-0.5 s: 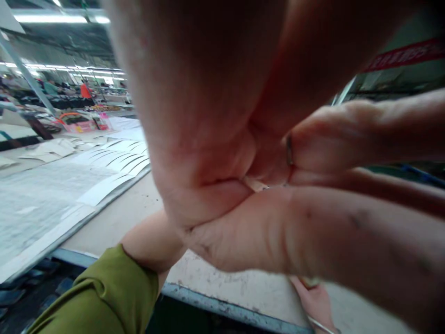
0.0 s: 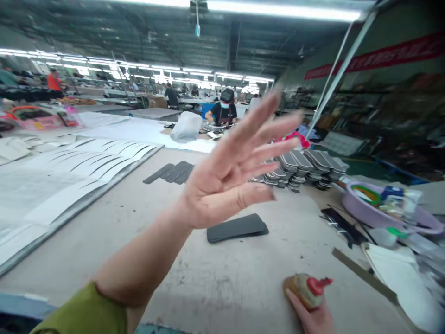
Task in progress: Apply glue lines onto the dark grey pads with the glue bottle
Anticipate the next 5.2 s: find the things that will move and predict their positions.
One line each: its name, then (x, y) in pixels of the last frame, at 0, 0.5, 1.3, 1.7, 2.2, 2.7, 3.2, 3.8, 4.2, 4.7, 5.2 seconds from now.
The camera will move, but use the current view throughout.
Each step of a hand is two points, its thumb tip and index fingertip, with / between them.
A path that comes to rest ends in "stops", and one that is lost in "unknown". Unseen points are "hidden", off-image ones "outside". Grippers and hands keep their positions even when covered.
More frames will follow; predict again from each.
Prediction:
glue bottle with red nozzle: (305, 290) (303, 290) (300, 289) (310, 302) outside outside outside (277, 326) (276, 323) (309, 318) (334, 319)
dark grey pad: (235, 227) (240, 226) (243, 227) (274, 275) (271, 294) (271, 294) (270, 284) stops
left hand: (251, 183)/(257, 144) (223, 244)/(224, 225) (225, 227)/(224, 230) (257, 285)/(251, 282) outside/(277, 330) outside/(282, 332) (236, 302)/(239, 301) (236, 304)/(239, 306) (236, 303)/(240, 304) stops

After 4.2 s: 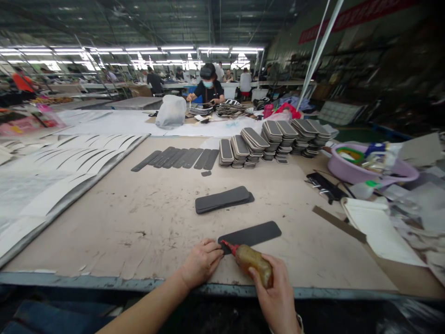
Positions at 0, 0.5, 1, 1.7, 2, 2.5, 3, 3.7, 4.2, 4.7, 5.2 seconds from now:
glue bottle with red nozzle: (252, 263) (280, 256) (303, 255) (276, 269) (307, 262) (263, 276) (254, 269) (307, 253) (326, 272) (346, 277) (321, 274)
right hand: (256, 269)/(262, 257) (282, 262)/(291, 254) (303, 258)/(318, 255) (280, 275)/(288, 266) (306, 266)/(321, 262) (267, 281)/(273, 270) (259, 274)/(265, 264) (311, 256)/(322, 253) (328, 275)/(342, 273) (348, 280)/(368, 283) (324, 278)/(337, 274)

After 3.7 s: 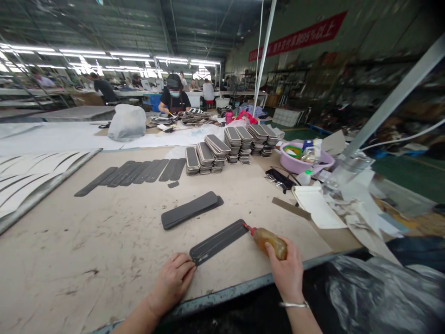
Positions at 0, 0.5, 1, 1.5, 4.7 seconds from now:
glue bottle with red nozzle: (268, 242) (283, 255) (298, 254) (280, 258) hidden
dark grey pad: (219, 241) (223, 243) (225, 243) (222, 246) (3, 213)
left hand: (193, 267)/(197, 269) (194, 266)/(197, 268) (193, 266)/(198, 268) (194, 265)/(195, 272) (42, 233)/(42, 234)
right hand: (271, 244)/(280, 238) (284, 257)/(295, 252) (299, 256)/(313, 254) (282, 260)/(292, 253) unknown

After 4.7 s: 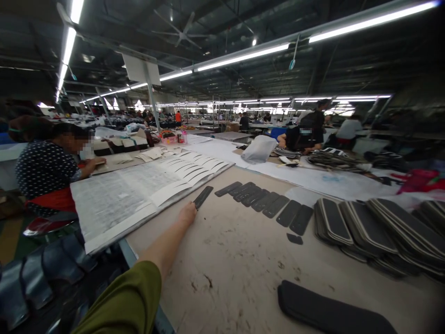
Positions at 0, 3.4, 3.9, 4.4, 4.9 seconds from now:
dark grey pad: (203, 197) (219, 185) stops
dark grey pad: (332, 312) (347, 319) outside outside outside
left hand: (196, 209)/(196, 209) (301, 307)/(300, 309) outside outside outside

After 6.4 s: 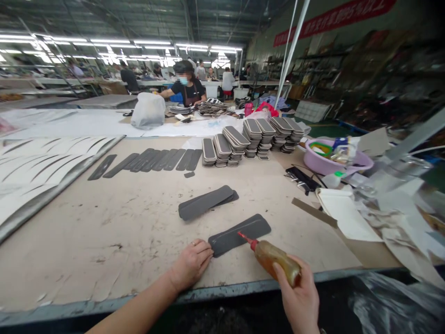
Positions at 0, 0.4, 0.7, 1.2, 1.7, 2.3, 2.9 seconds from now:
glue bottle with red nozzle: (275, 261) (261, 265) (291, 256) (281, 262) (299, 244) (301, 260) (250, 262)
right hand: (278, 265)/(288, 257) (263, 266)/(271, 257) (292, 259)/(306, 255) (282, 264)/(292, 257) (299, 243)/(310, 241) (301, 260)/(314, 258) (251, 265)/(259, 254)

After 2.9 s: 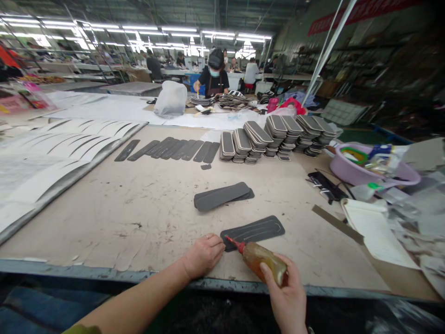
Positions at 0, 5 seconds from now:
dark grey pad: (253, 232) (98, 184)
dark grey pad: (222, 196) (256, 238)
left hand: (223, 250)/(226, 251) (245, 265)/(242, 256)

